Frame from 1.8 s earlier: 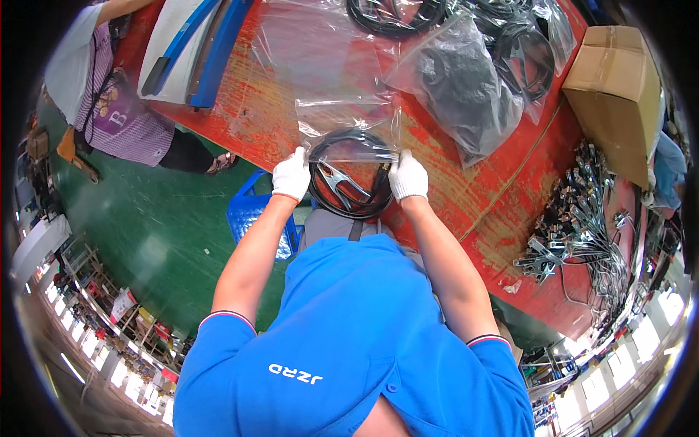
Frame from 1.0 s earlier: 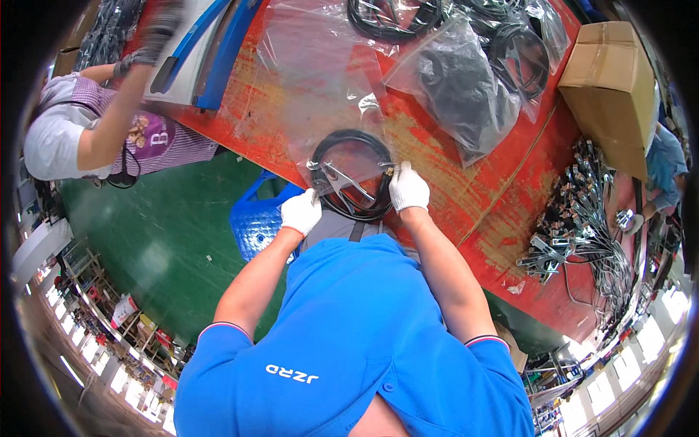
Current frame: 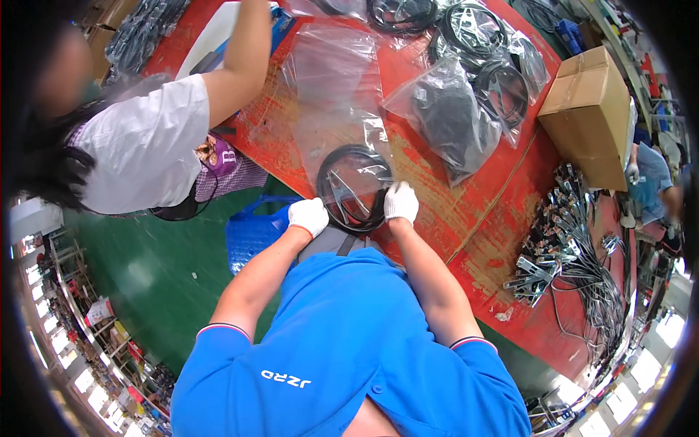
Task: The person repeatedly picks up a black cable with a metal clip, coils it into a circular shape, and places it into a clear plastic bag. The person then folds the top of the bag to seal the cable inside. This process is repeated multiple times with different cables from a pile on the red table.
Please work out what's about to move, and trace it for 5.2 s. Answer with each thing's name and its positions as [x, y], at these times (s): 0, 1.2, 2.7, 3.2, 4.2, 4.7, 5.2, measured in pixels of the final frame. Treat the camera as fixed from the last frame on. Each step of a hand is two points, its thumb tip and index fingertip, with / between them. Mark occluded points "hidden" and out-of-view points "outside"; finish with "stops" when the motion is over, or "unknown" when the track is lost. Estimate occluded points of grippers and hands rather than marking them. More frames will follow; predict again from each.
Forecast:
clear plastic bag: [346, 164] [360, 183] hidden hidden hidden hidden hidden
black cable with metal clamp: hidden hidden hidden [549, 256] [543, 297] [406, 230] [356, 194]
left hand: [323, 208]/[316, 209] [294, 162]/[294, 177] [445, 183]/[438, 191] [504, 252]/[496, 250] [549, 289]/[532, 292] [363, 243]/[359, 237] [273, 194]/[284, 216]
right hand: [396, 183]/[398, 190] [425, 174]/[422, 188] [531, 291]/[527, 288] [544, 244]/[542, 243] [531, 308]/[534, 305] [457, 244]/[458, 234] [460, 215]/[455, 199]

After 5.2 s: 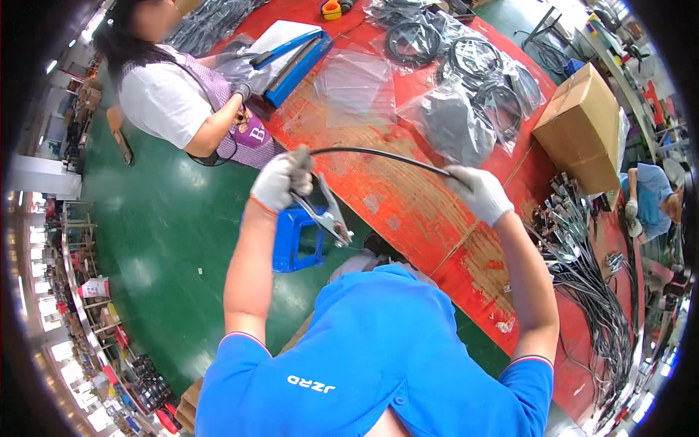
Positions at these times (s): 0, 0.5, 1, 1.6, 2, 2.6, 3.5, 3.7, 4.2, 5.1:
black cable with metal clamp: [366, 153] [348, 174] [394, 173] [396, 212] [394, 215] [313, 163] [403, 242] [354, 193] [363, 172] [355, 178]
left hand: [302, 144]/[306, 165] [273, 136]/[282, 150] [381, 158]/[377, 176] [384, 163]/[387, 186] [408, 195]/[398, 212] [278, 126]/[289, 142] [408, 207]/[393, 225] [309, 127]/[309, 151] [336, 129]/[331, 152] [316, 132]/[306, 146]
right hand: [451, 183]/[448, 173] [421, 265]/[418, 256] [416, 191]/[418, 191] [418, 173]/[415, 170] [424, 181]/[419, 173] [424, 256]/[424, 248] [431, 207]/[436, 203] [497, 237]/[497, 232] [407, 263]/[407, 263] [493, 249]/[494, 245]

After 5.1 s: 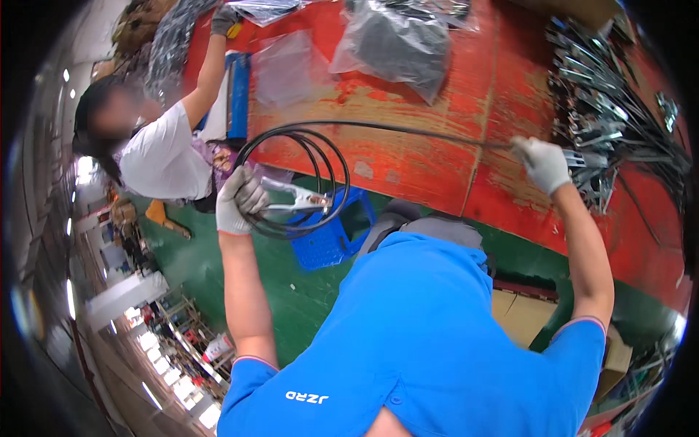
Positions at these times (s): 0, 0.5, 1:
black cable with metal clamp: [293, 180] [325, 165] [359, 188]
left hand: [238, 168]/[238, 184] [307, 143]/[307, 152] [370, 176]/[379, 183]
right hand: [518, 152]/[517, 145] [420, 218]/[421, 215] [392, 213]/[394, 200]

